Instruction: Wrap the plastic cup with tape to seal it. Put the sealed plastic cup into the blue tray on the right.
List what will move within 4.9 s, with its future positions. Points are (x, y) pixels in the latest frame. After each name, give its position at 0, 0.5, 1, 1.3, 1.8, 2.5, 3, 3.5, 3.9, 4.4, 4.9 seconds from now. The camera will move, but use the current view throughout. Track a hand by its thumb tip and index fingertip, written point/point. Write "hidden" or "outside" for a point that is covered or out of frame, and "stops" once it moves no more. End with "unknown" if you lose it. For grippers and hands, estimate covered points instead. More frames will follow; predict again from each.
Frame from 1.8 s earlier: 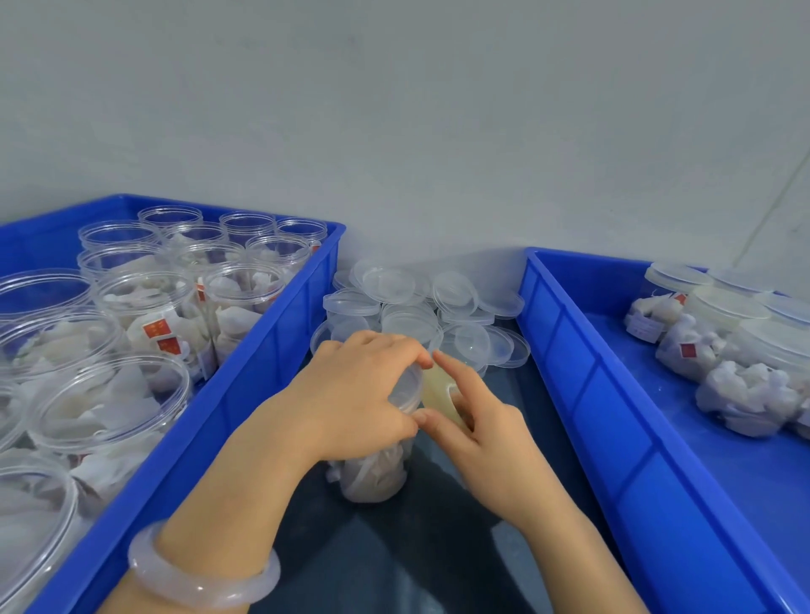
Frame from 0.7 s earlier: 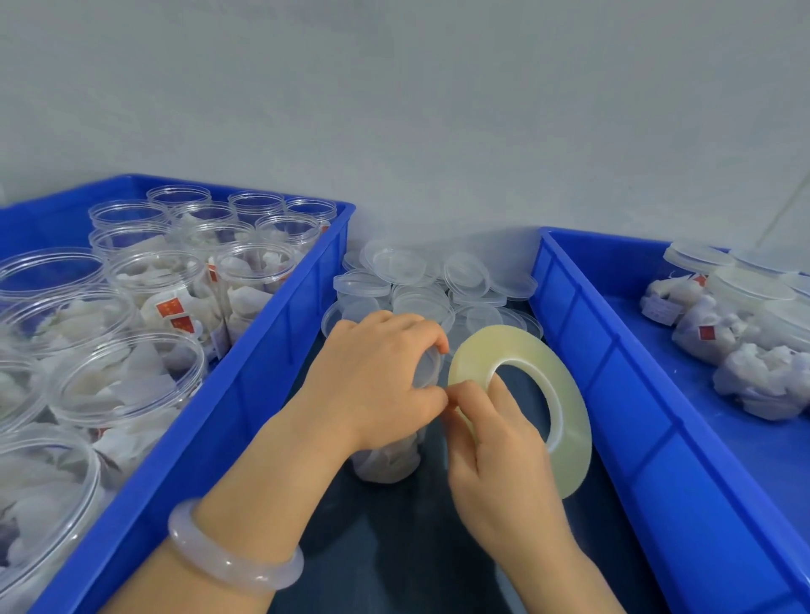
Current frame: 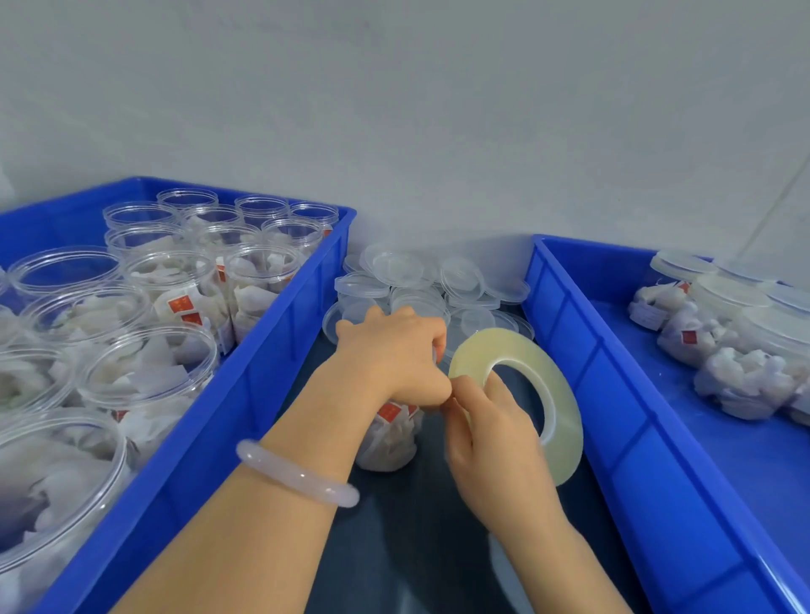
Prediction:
lidded clear plastic cup of tea bags: (390, 424) (396, 431) (389, 418) (395, 413) (394, 385) (390, 402) (393, 405) (400, 406) (398, 407) (536, 211) (625, 256)
roll of clear tape: (518, 404) (525, 436) (468, 508) (502, 454) (511, 407) stops
left hand: (425, 387)/(441, 358) (426, 387)/(444, 369) (421, 344)/(424, 341) (452, 372)/(437, 357) (359, 315)/(359, 292) (343, 331)/(393, 345) (348, 333)/(397, 347) (356, 334)/(398, 343) (361, 338)/(405, 339) (516, 95)/(540, 132) (623, 200)/(619, 216)
right hand: (449, 398)/(444, 411) (450, 427)/(439, 416) (352, 552)/(368, 454) (427, 459)/(420, 458) (448, 407)/(435, 374) (384, 399)/(421, 338) (424, 399)/(442, 339) (414, 415)/(438, 340) (400, 413)/(423, 341) (577, 120)/(589, 112) (681, 199)/(674, 192)

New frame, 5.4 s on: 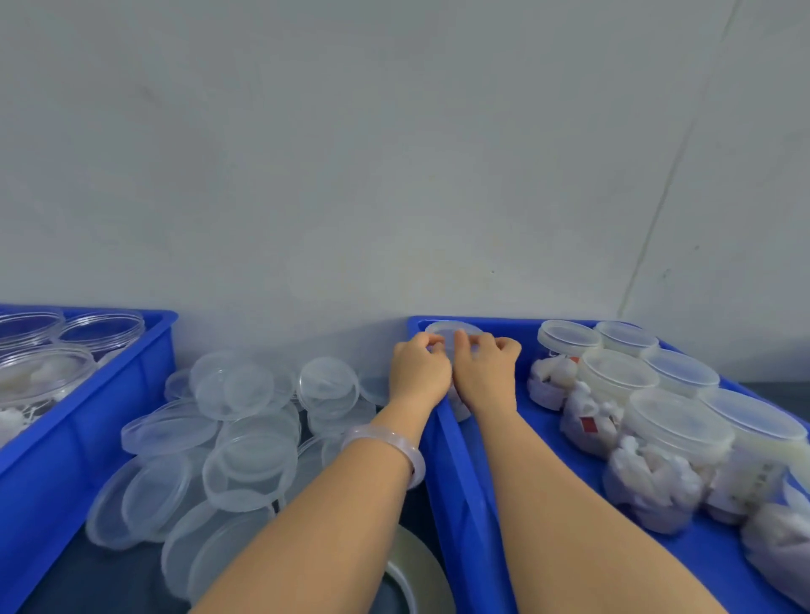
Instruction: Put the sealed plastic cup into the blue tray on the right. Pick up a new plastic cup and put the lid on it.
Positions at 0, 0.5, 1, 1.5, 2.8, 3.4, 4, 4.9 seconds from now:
left hand: (438, 343)/(441, 336) (345, 345)/(334, 316) outside outside outside/(121, 508) outside/(135, 526) outside/(128, 543) (15, 547)/(131, 520)
right hand: (459, 334)/(468, 340) (382, 335)/(390, 312) outside outside (216, 556)/(226, 495) outside outside outside/(10, 590)

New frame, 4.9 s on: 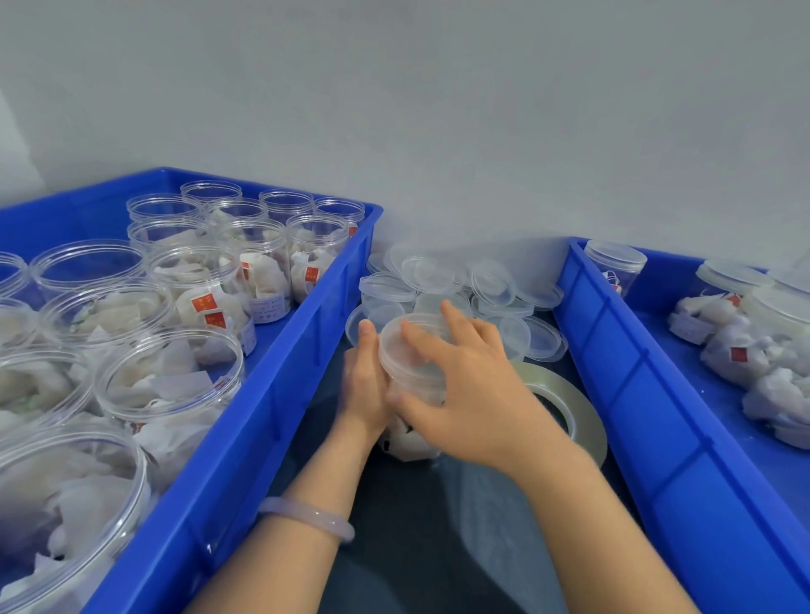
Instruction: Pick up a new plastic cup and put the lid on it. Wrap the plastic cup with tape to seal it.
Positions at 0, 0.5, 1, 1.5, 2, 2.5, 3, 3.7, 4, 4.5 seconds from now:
roll of clear tape: (547, 415) (547, 415) (547, 415) (541, 418) (545, 385) (521, 390) (515, 391) (525, 397) (516, 401) (556, 463)
clear plastic cup of tea bags: (414, 399) (421, 398) (419, 399) (421, 397) (430, 386) (430, 386) (430, 386) (430, 386) (424, 402) (416, 434)
left hand: (376, 308)/(411, 319) (357, 320)/(418, 341) (369, 338)/(404, 367) (353, 324)/(417, 335) (496, 387)/(471, 357) (469, 380)/(475, 372) (478, 388)/(475, 378) (457, 374)/(446, 351) (448, 394)/(410, 316) (436, 370)/(415, 323)
right hand: (388, 388)/(387, 324) (391, 382)/(411, 300) (373, 366)/(419, 318) (475, 437)/(506, 385) (492, 413)/(508, 368) (473, 418)/(491, 370) (498, 412)/(496, 370) (503, 403)/(492, 401) (492, 404)/(478, 405) (464, 391)/(481, 415)

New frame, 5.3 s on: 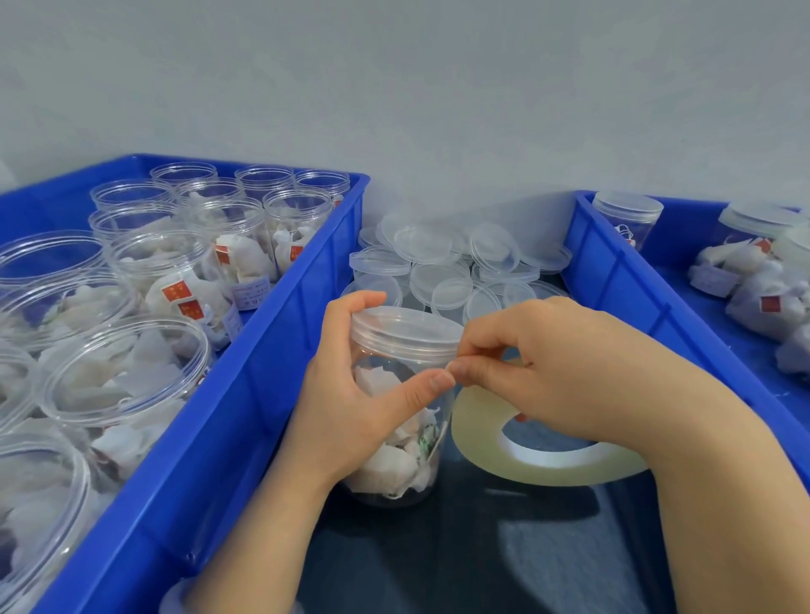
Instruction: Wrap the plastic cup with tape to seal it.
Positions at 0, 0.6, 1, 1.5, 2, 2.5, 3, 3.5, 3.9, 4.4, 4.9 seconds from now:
roll of clear tape: (552, 430) (548, 435) (556, 429) (558, 367) (550, 361) (543, 370) (525, 374) (555, 347) (556, 348) (540, 358) (524, 375)
clear plastic cup of tea bags: (399, 415) (392, 427) (379, 421) (389, 427) (394, 430) (397, 427) (380, 420) (400, 440) (409, 447) (403, 417) (412, 415)
translucent round plastic lid: (408, 333) (406, 339) (388, 329) (392, 331) (396, 334) (409, 339) (376, 330) (400, 335) (404, 337) (396, 329) (386, 332)
left hand: (450, 381)/(398, 297) (430, 368)/(396, 318) (409, 354)/(381, 312) (394, 341)/(382, 311) (393, 342)/(387, 316) (429, 373)/(395, 298) (431, 349)/(359, 295) (409, 356)/(401, 320) (412, 344)/(431, 338) (437, 384)/(388, 297) (442, 350)/(370, 288)
right hand: (441, 354)/(467, 377) (417, 358)/(479, 351) (482, 356)/(491, 391) (447, 342)/(492, 372) (440, 345)/(493, 375) (443, 359)/(443, 372) (451, 352)/(423, 313) (476, 329)/(445, 315) (479, 342)/(445, 320) (444, 343)/(434, 309) (425, 348)/(432, 312)

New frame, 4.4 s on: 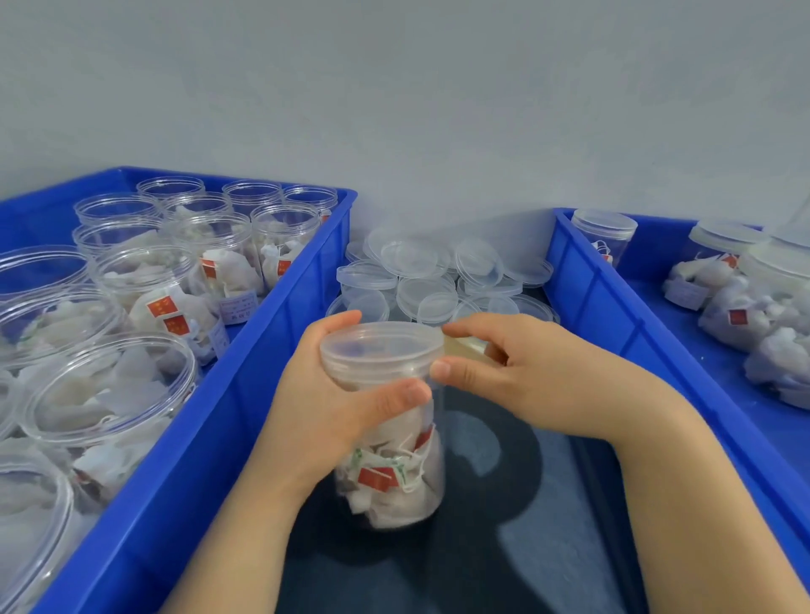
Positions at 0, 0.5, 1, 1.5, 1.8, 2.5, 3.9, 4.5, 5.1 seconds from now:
roll of clear tape: (519, 373) (505, 389) (529, 370) (545, 390) (538, 386) (516, 384) (537, 388) (512, 366) (533, 374)
clear plastic cup of tea bags: (387, 433) (397, 430) (401, 460) (412, 468) (415, 461) (389, 407) (412, 443) (396, 434) (409, 466)
translucent round plastic lid: (381, 346) (372, 349) (387, 362) (395, 365) (395, 362) (380, 338) (397, 352) (374, 352) (388, 362)
left hand: (420, 400)/(374, 313) (426, 367)/(356, 304) (408, 384)/(386, 310) (412, 404)/(400, 334) (414, 414)/(399, 325) (456, 390)/(335, 281) (439, 409)/(385, 314) (428, 388)/(348, 288) (423, 402)/(384, 304)
right hand: (426, 360)/(419, 325) (409, 365)/(417, 327) (474, 367)/(433, 355) (471, 370)/(436, 360) (463, 379)/(430, 324) (414, 368)/(436, 337) (453, 378)/(441, 322) (452, 382)/(431, 319) (471, 364)/(435, 333)

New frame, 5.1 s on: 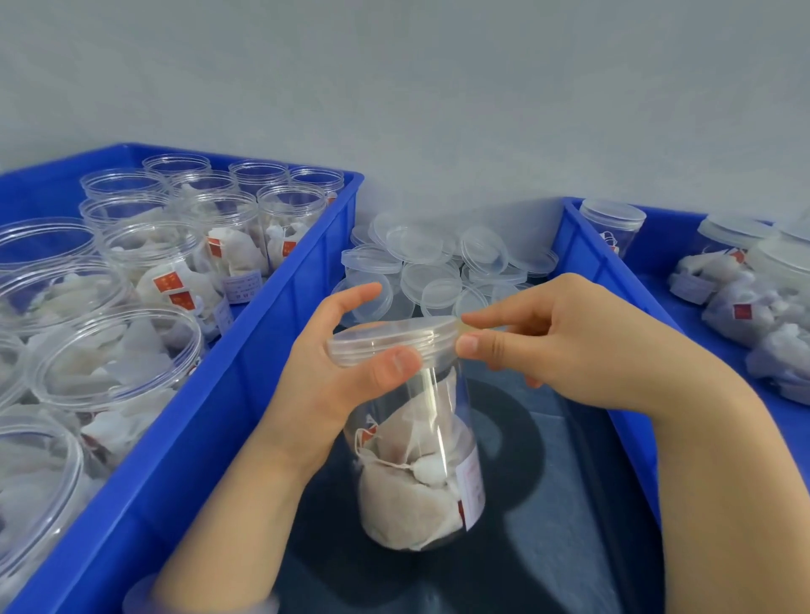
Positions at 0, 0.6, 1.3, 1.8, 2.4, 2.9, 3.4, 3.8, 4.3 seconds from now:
roll of clear tape: (538, 354) (543, 371) (511, 363) (533, 353) (540, 365) (521, 370) (547, 364) (552, 374) (533, 372)
clear plastic cup of tea bags: (411, 441) (402, 407) (390, 397) (406, 433) (402, 403) (394, 401) (405, 416) (405, 424) (397, 408)
translucent round plastic lid: (394, 339) (404, 326) (370, 319) (400, 339) (405, 329) (383, 326) (396, 330) (402, 336) (401, 338)
left hand: (428, 376)/(391, 284) (424, 373)/(378, 290) (413, 352)/(346, 273) (428, 373)/(393, 295) (435, 378)/(378, 299) (453, 359)/(358, 291) (439, 379)/(390, 296) (438, 384)/(399, 301) (444, 397)/(384, 289)
right hand: (478, 340)/(441, 314) (465, 352)/(438, 301) (444, 358)/(418, 303) (466, 352)/(444, 309) (440, 356)/(450, 299) (424, 346)/(440, 334) (468, 361)/(438, 294) (468, 367)/(434, 308) (449, 385)/(441, 296)

